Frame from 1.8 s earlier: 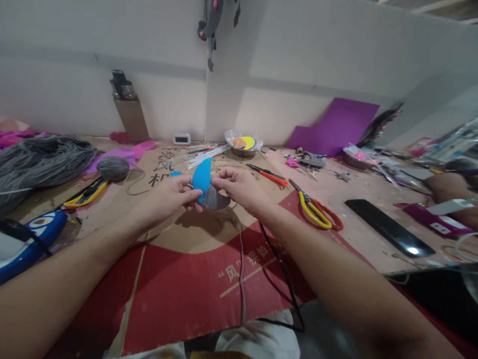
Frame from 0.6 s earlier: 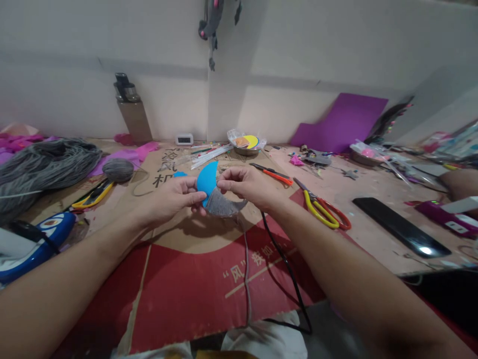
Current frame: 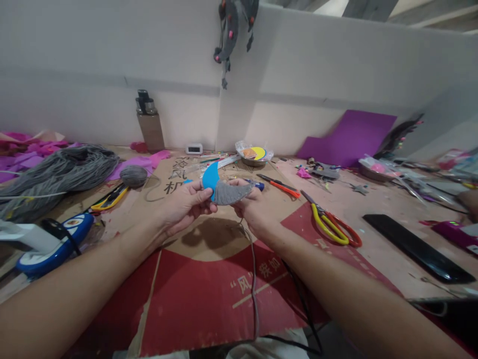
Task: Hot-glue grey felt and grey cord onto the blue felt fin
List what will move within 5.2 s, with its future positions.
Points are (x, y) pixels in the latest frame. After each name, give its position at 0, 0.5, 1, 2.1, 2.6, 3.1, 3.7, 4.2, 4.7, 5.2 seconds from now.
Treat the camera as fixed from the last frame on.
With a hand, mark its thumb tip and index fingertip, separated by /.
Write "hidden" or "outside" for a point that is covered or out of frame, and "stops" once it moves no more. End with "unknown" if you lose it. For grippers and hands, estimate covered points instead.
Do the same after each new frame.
blue felt crescent fin half wrapped in grey yarn: (218, 189) (219, 194) (219, 194) (216, 193) (207, 184) (210, 187) (202, 183) stops
blue hot glue gun: (255, 185) (255, 185) (255, 185) hidden (252, 187) (273, 155) (246, 167) stops
grey yarn cord: (246, 228) (246, 230) (245, 227) (242, 226) (235, 227) stops
left hand: (216, 190)/(217, 191) (218, 192)/(218, 192) (220, 193)/(218, 194) (215, 193)/(213, 197) (204, 185)/(205, 190) (205, 189)/(206, 192) (201, 184)/(204, 186) stops
right hand: (228, 196)/(226, 190) (229, 193)/(229, 193) (226, 196)/(221, 194) (233, 180)/(230, 188) (254, 197)/(261, 198) (266, 175)/(271, 172) (242, 189)/(242, 172) (241, 190)/(239, 169) stops

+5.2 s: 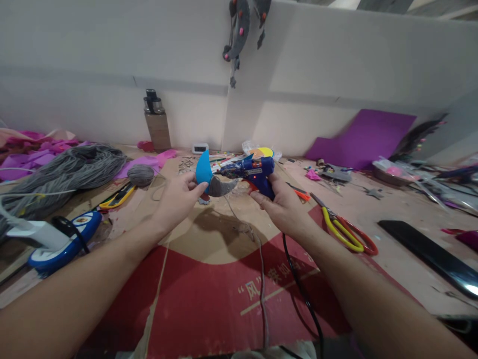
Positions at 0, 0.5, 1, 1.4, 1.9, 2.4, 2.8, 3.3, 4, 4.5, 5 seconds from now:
blue felt crescent fin half wrapped in grey yarn: (210, 182) (217, 188) (228, 205) (231, 209) stops
blue hot glue gun: (255, 171) (263, 183) (264, 187) stops
grey yarn cord: (244, 229) (244, 229) (256, 235) (262, 246) stops
left hand: (209, 184)/(212, 185) (216, 189)/(216, 192) (228, 205)/(224, 211) (229, 211)/(226, 214) (232, 211)/(230, 215) (231, 211)/(231, 215) (232, 210)/(230, 216) (235, 216)/(231, 218) (234, 217)/(234, 216) (232, 216)/(234, 214) (232, 213)/(233, 214)
right hand: (251, 190)/(249, 169) (265, 185)/(270, 185) (241, 200)/(242, 210) (238, 199)/(243, 206) (239, 198)/(241, 207) (238, 200)/(242, 211) (240, 203)/(239, 203) (237, 201)/(242, 208) (237, 203)/(243, 210) (236, 205)/(241, 204) (236, 201)/(242, 195)

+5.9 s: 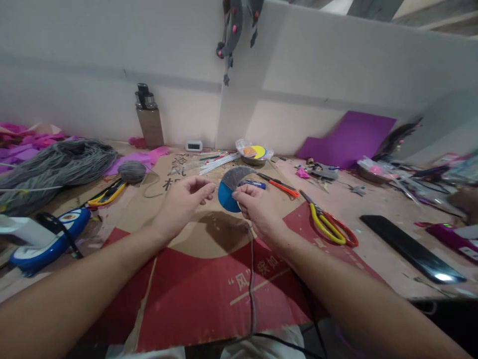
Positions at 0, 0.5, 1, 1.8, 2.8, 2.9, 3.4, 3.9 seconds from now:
blue felt crescent fin half wrapped in grey yarn: (226, 186) (220, 193) (219, 193) (222, 192) (185, 174) (185, 175) (204, 182) (209, 184)
grey yarn cord: (250, 231) (252, 249) (252, 253) (252, 254) (236, 219) (236, 219) (241, 237) (244, 247)
left hand: (218, 184)/(216, 190) (218, 183)/(217, 190) (221, 186)/(216, 192) (224, 189)/(218, 191) (190, 170)/(186, 172) (188, 169)/(185, 171) (209, 178)/(203, 179) (213, 180)/(206, 182)
right hand: (232, 192)/(238, 195) (222, 202)/(230, 203) (222, 202)/(230, 204) (223, 200)/(232, 203) (228, 196)/(224, 205) (228, 197)/(226, 205) (216, 201)/(217, 195) (221, 202)/(221, 205)

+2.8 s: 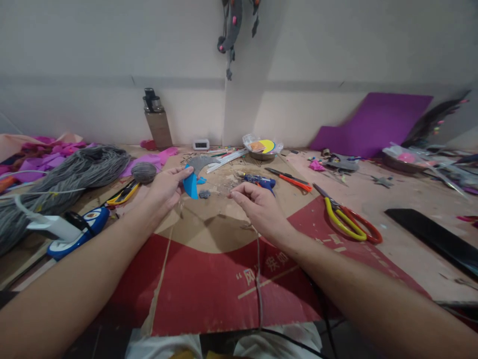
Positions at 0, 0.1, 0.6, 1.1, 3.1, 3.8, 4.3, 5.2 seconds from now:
blue felt crescent fin half wrapped in grey yarn: (191, 173) (191, 173) (209, 179) (213, 180) (208, 169) stops
blue hot glue gun: (261, 182) (261, 182) (261, 182) (261, 182) (260, 183) (270, 160) (245, 166) (238, 176)
grey yarn cord: (243, 214) (243, 215) (248, 232) (253, 242) (246, 227) stops
left hand: (195, 168)/(192, 170) (194, 167)/(191, 169) (213, 175)/(208, 176) (217, 177)/(211, 179) (208, 177)/(206, 175) (202, 177)/(201, 175) stops
right hand: (233, 192)/(230, 200) (233, 193)/(231, 200) (221, 197)/(223, 191) (227, 198)/(227, 201) (257, 183)/(268, 188) (260, 180)/(267, 168) (241, 185)/(240, 176) (235, 193)/(234, 175)

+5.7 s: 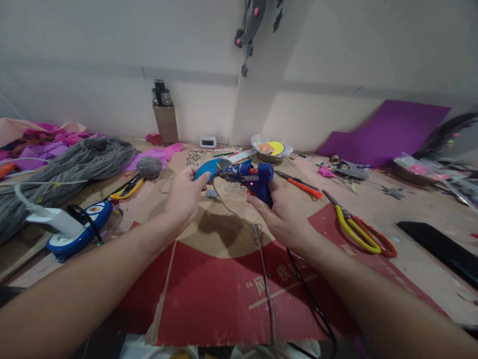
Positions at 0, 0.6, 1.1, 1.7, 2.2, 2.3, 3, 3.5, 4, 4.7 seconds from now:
blue felt crescent fin half wrapped in grey yarn: (217, 168) (217, 168) (218, 168) (218, 171) (220, 171) (220, 171) (221, 171) (221, 171) (228, 180) (236, 182)
blue hot glue gun: (255, 177) (259, 174) (259, 175) (264, 170) (266, 168) (267, 168) (267, 189) (265, 189) hidden hidden
grey yarn cord: (257, 230) (257, 230) (257, 230) (257, 230) (257, 230) (257, 230) (257, 230) (248, 230) (257, 218) (261, 218)
left hand: (212, 173)/(210, 174) (214, 174)/(211, 175) (214, 174)/(211, 176) (215, 176)/(211, 176) (215, 176)/(211, 176) (215, 176)/(211, 176) (219, 175)/(214, 176) (219, 175)/(214, 177) (224, 183)/(220, 184) (232, 186)/(228, 183)
right hand: (250, 195)/(248, 173) (252, 192)/(250, 174) (253, 192)/(250, 172) (257, 188)/(257, 165) (259, 187)/(259, 165) (260, 186)/(258, 168) (276, 181)/(282, 190) (221, 202)/(224, 193) (234, 175)/(234, 177) (242, 174)/(245, 177)

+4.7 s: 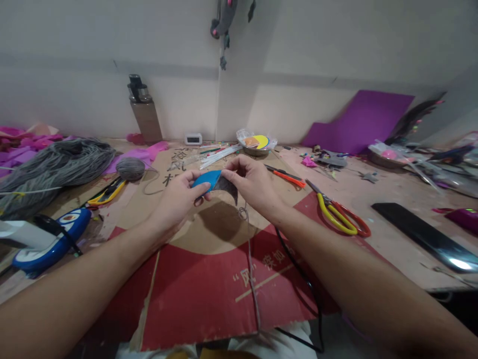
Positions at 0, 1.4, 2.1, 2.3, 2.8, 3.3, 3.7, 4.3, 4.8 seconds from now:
blue felt crescent fin half wrapped in grey yarn: (218, 179) (219, 181) (221, 182) (221, 184) (214, 177) (217, 174) (220, 173) (216, 177) (221, 169)
left hand: (214, 184)/(210, 181) (216, 191)/(211, 189) (215, 191)/(214, 183) (218, 191)/(216, 183) (215, 187)/(213, 180) (217, 185)/(211, 180) (217, 187)/(213, 161) (195, 157)/(205, 174) (189, 174)/(186, 179)

